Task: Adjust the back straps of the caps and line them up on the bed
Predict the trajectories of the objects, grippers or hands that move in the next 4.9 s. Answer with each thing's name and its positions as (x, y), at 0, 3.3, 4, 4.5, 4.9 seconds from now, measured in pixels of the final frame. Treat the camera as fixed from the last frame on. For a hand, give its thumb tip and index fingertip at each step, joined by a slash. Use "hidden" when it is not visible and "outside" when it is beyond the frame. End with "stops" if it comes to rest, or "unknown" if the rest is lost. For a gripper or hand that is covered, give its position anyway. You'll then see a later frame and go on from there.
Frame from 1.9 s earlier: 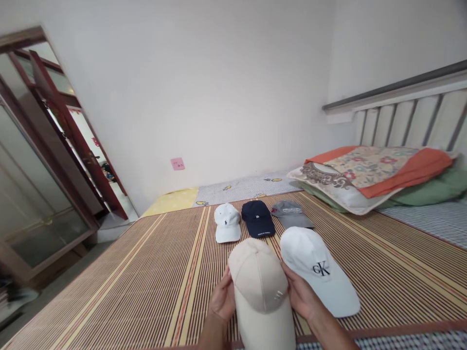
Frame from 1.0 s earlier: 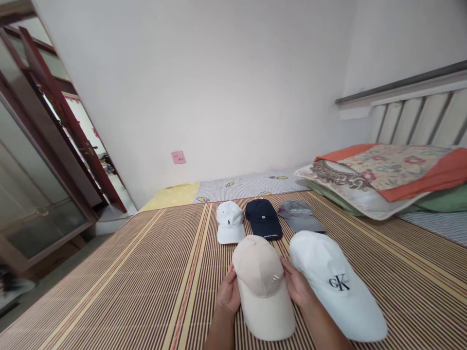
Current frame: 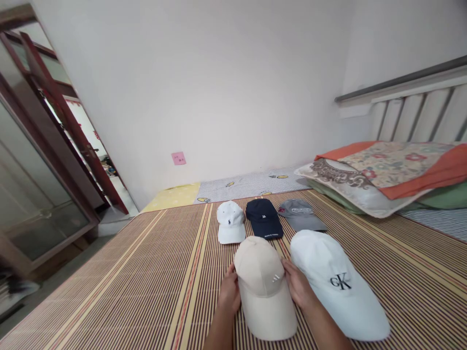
left hand: (241, 273)/(239, 258) (241, 276)/(243, 267) (238, 272)/(238, 268) (238, 272)/(239, 265) (238, 271)/(241, 265)

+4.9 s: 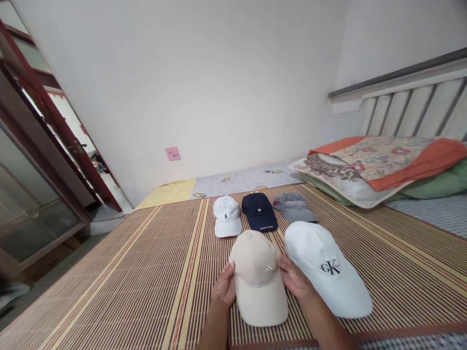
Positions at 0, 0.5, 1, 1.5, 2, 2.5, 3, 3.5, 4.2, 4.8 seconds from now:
left hand: (235, 263)/(237, 257) (235, 263)/(237, 257) (234, 263)/(235, 258) (233, 263)/(233, 254) (233, 263)/(230, 250) (233, 263)/(231, 251) (234, 263)/(233, 252) stops

